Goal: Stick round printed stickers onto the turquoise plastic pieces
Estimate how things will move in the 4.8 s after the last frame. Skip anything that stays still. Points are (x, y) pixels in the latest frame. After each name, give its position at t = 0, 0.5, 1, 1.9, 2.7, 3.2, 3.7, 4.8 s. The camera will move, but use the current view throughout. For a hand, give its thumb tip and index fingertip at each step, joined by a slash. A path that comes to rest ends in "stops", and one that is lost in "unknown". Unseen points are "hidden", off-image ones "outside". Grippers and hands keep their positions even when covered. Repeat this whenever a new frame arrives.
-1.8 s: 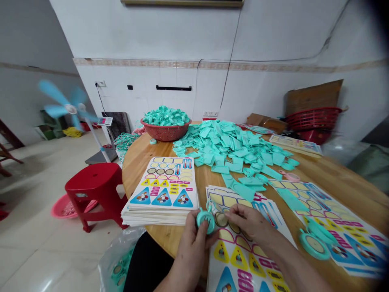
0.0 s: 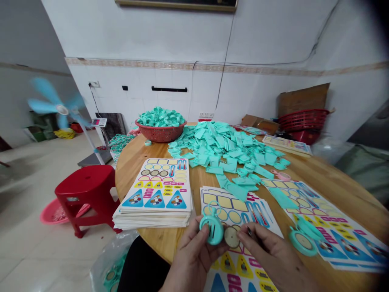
turquoise toy stopwatch: (211, 230) (214, 225) (218, 215) (219, 224) (224, 229) (224, 230) (224, 231) (223, 227)
round beige dial sticker: (232, 237) (252, 230) (242, 225) (234, 225) (225, 231) stops
small thin metal tool: (248, 230) (273, 228) (262, 220) (247, 216) (236, 220) (236, 220) (239, 220) (243, 222)
left hand: (207, 225)/(210, 218) (212, 223)/(214, 215) (219, 214)/(215, 200) (210, 217)/(222, 213) (214, 224)/(220, 215) (214, 226)/(218, 216) (215, 226)/(218, 215) (212, 224)/(216, 212)
right hand: (237, 232)/(238, 242) (256, 227)/(259, 240) (248, 222)/(250, 232) (235, 221)/(240, 230) (229, 224)/(233, 232) (230, 225)/(237, 235) (229, 223)/(236, 233) (231, 224)/(234, 233)

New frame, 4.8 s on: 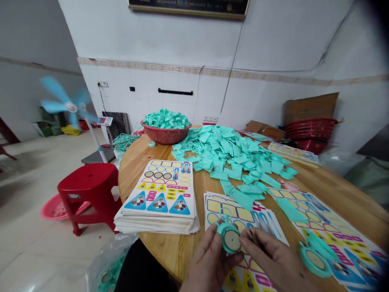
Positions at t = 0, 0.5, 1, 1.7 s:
round beige dial sticker: (232, 240) (231, 241) (242, 241) (232, 242)
small thin metal tool: (251, 234) (250, 236) (265, 236) (250, 239)
left hand: (218, 235)/(222, 221) (218, 239)/(220, 223) (218, 237)/(219, 221) (219, 243)/(218, 227)
right hand: (238, 235)/(240, 245) (234, 238)/(239, 250) (247, 239)/(250, 248) (238, 240)/(238, 251)

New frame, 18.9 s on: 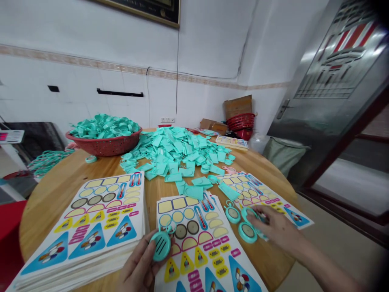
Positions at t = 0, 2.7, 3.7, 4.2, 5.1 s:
turquoise toy stopwatch: (160, 245) hidden outside (177, 211) (184, 207)

